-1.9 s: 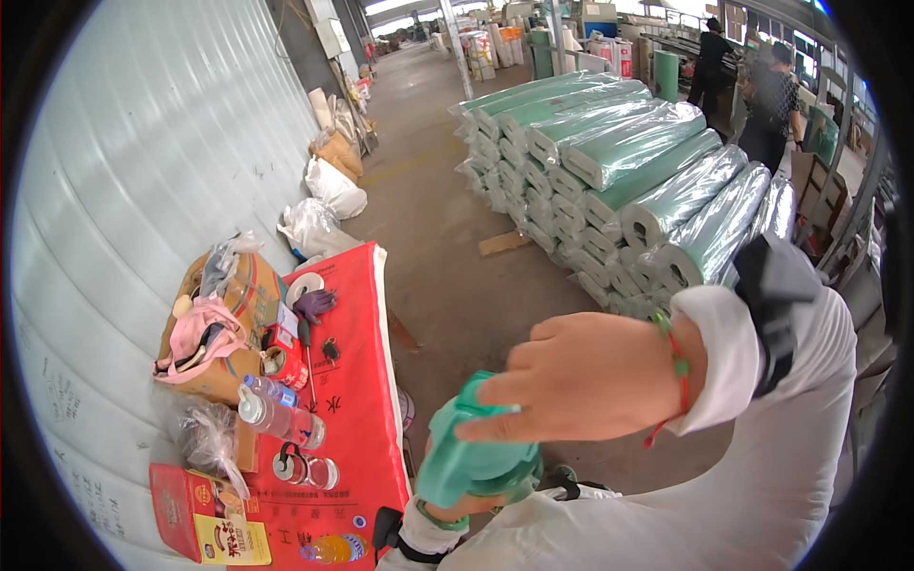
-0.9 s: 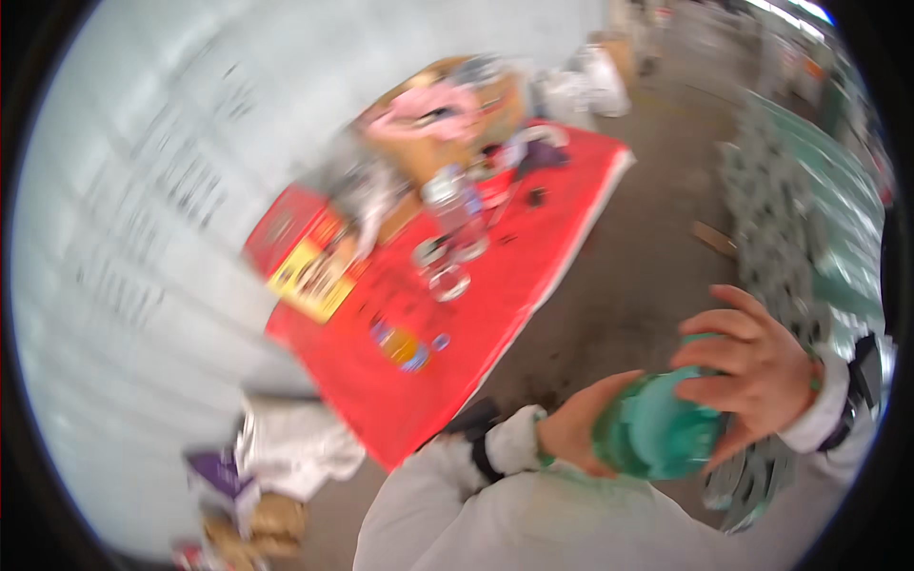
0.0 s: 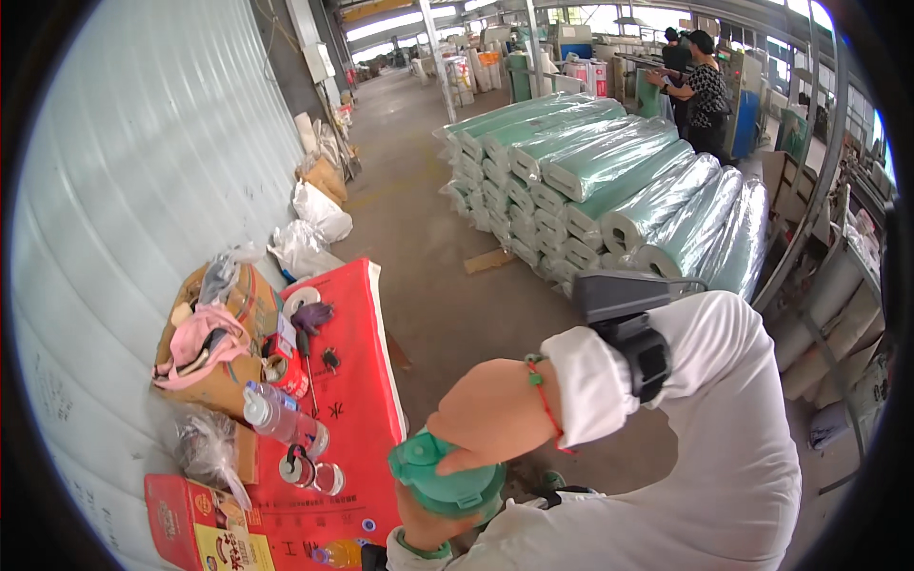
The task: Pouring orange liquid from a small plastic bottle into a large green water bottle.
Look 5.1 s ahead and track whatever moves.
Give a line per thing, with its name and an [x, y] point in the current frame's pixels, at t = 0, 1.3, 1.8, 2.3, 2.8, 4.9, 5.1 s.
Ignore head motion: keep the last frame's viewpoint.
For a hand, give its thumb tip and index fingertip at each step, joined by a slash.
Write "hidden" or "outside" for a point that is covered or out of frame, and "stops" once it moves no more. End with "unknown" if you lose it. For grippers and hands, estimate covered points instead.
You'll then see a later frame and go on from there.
large green water bottle: [457, 500] [496, 463] [476, 458] [443, 511] [476, 486] [263, 492] [261, 486]
teal bottle lid with handle: [446, 471] [580, 322] [522, 361] [517, 359] [469, 365] [230, 481] [231, 475]
left hand: [487, 516]/[428, 445] [505, 488]/[437, 439] [486, 471]/[405, 448] [464, 515]/[398, 457] [480, 516]/[408, 461] [296, 496]/[260, 503] [297, 489]/[262, 492]
right hand: [446, 466]/[466, 427] [480, 452]/[477, 423] [442, 452]/[444, 416] [454, 501]/[439, 453] [420, 486]/[415, 442] [573, 504]/[581, 500] [576, 506]/[586, 502]

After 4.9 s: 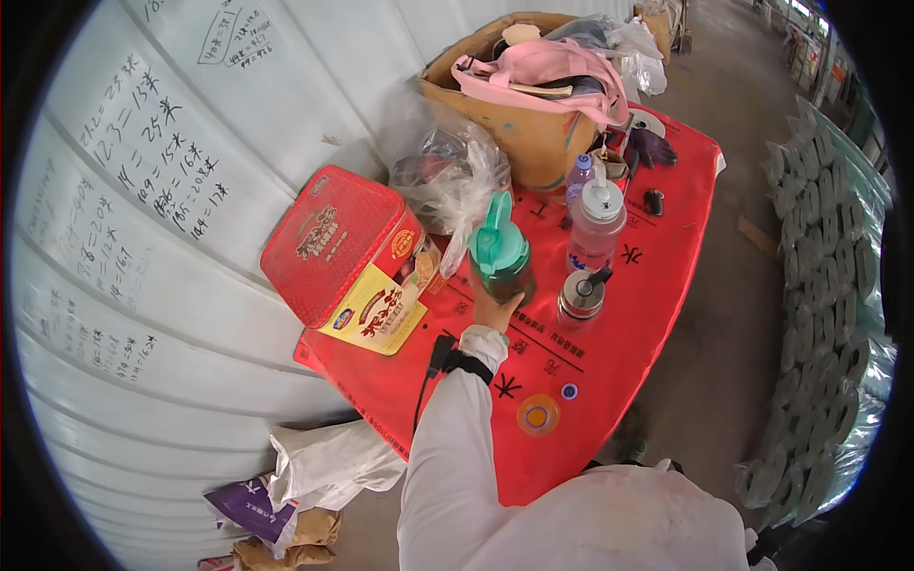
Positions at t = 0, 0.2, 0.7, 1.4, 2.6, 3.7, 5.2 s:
small orange drink bottle: [538, 414] [538, 414] [538, 414] [538, 414] [541, 409] [517, 414] [539, 410]
small blue bottle cap: [568, 391] [568, 391] [568, 391] [568, 391] [540, 412] hidden [537, 411]
left hand: [518, 295]/[464, 270] [522, 287]/[477, 260] [462, 350]/[459, 346] [533, 456]/[477, 448] [561, 408]/[525, 386] [536, 412]/[501, 384] [624, 503]/[632, 485]
right hand: [693, 517]/[693, 519] [692, 520]/[692, 522] [720, 440]/[717, 438] [582, 400]/[568, 385] [550, 403]/[538, 390] [516, 413]/[501, 391] [591, 539]/[593, 533]

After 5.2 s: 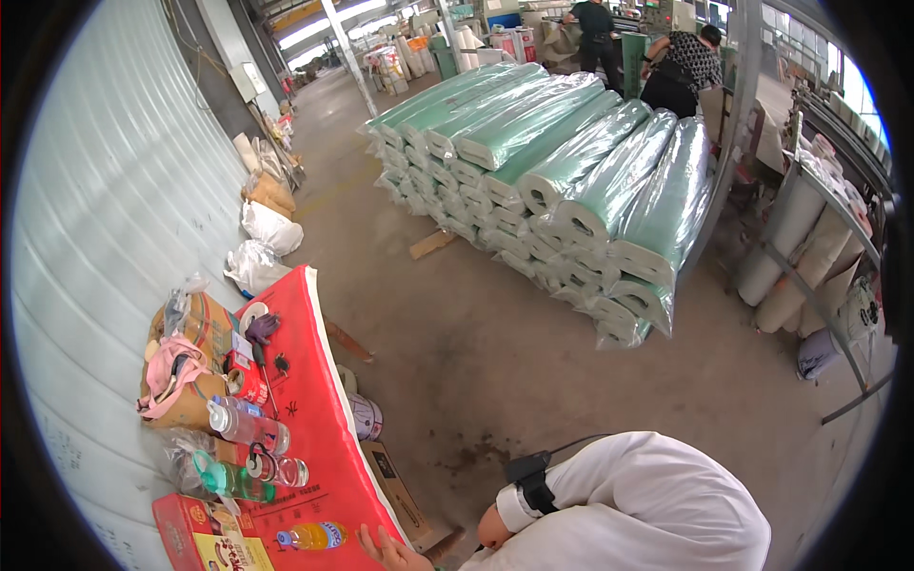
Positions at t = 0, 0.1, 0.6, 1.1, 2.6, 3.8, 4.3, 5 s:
left hand: [391, 539]/[378, 527] [395, 544]/[385, 533] outside outside outside outside outside/[211, 570] outside/[187, 570]
right hand: [502, 552]/[503, 546] [502, 557]/[504, 551] outside outside outside [222, 555]/[229, 549] [222, 560]/[231, 561] [185, 550]/[192, 554]

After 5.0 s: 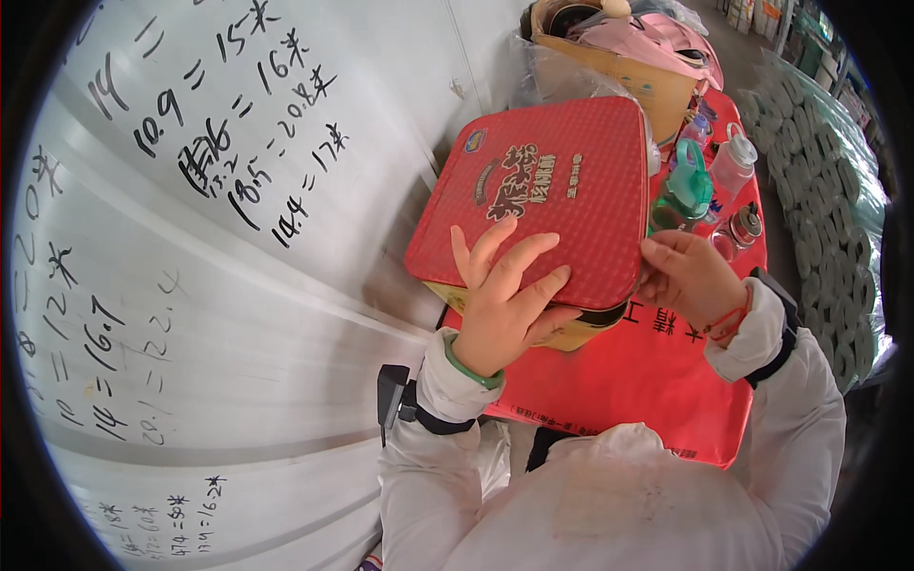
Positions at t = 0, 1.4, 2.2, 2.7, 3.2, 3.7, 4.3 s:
red square biscuit tin lid: [531, 197] [547, 209] [563, 205] [563, 205] [563, 205] [563, 205] [524, 208]
left hand: [572, 314]/[560, 278] [569, 331]/[561, 302] [717, 444]/[730, 431] [759, 452]/[766, 436] [751, 443]/[765, 437] [694, 368]/[686, 356] [523, 339]/[506, 342]
right hand: [640, 240]/[632, 256] [643, 392]/[641, 399] [724, 483]/[712, 478] [754, 450]/[742, 446] [809, 397]/[803, 398] [767, 189]/[761, 187] [570, 156]/[567, 156]

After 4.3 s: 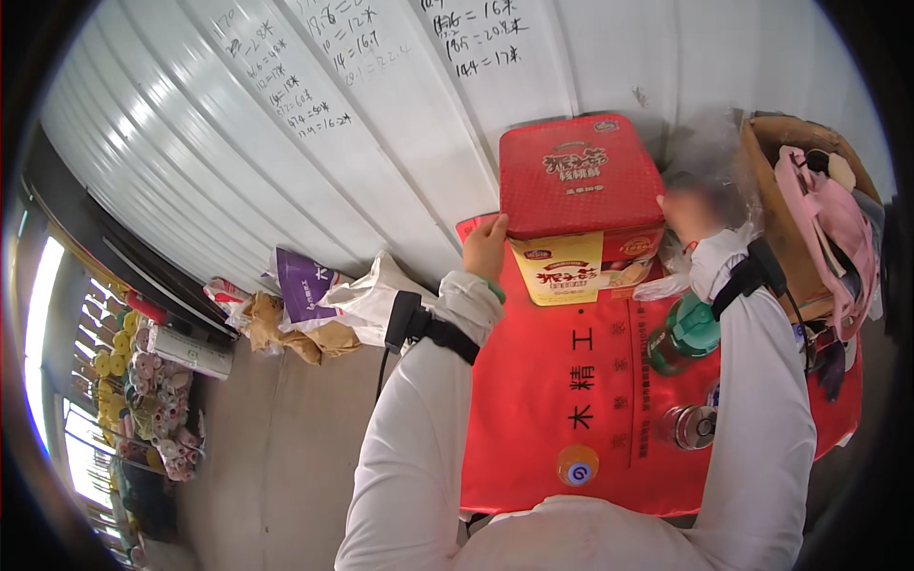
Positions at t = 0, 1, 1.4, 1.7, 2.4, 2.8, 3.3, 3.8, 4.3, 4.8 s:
small orange drink bottle: [577, 464] [577, 464] [577, 464] [577, 464] [577, 464] [577, 464] [579, 458] [561, 521] [564, 552] [585, 564]
small blue bottle cap: [577, 474] [577, 474] [577, 474] [577, 474] [577, 474] [577, 474] [585, 463] [551, 554] hidden hidden
left hand: [498, 218]/[500, 223] [506, 234]/[503, 226] [512, 234]/[517, 228] [509, 232]/[511, 225] [512, 255]/[496, 236] [531, 452]/[530, 409] [586, 481]/[583, 428] [563, 531]/[585, 496] [566, 553]/[615, 519] [575, 553]/[629, 518]
right hand: [658, 199]/[667, 207] [655, 207]/[656, 219] [666, 209]/[664, 221] [664, 206]/[661, 218] [664, 216]/[673, 194] [700, 520]/[699, 500] [662, 520]/[669, 497] [567, 543]/[583, 528] [572, 563]/[598, 556] [591, 544]/[622, 539]

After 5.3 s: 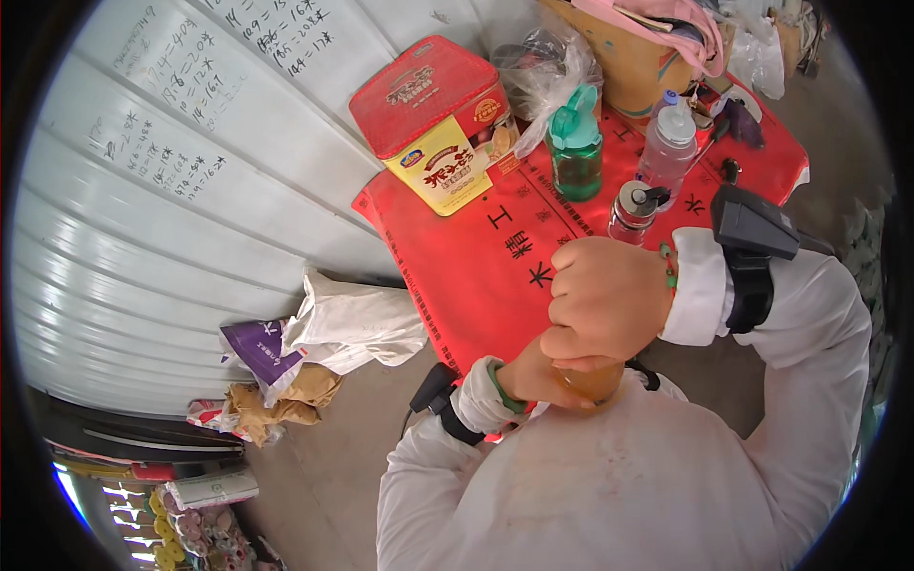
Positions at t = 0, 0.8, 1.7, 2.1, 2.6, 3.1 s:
small orange drink bottle: [588, 377] [601, 401] [691, 375] [682, 357] [658, 370] [658, 361]
left hand: [582, 408]/[611, 348] [593, 433]/[635, 366] [661, 419]/[689, 359] [664, 408]/[688, 337] [642, 417]/[686, 343] [657, 399]/[676, 328]
right hand: [562, 353]/[581, 330] [593, 374]/[619, 351] [695, 350]/[720, 334] [692, 338]/[709, 317] [676, 356]/[694, 333] [679, 335]/[689, 319]

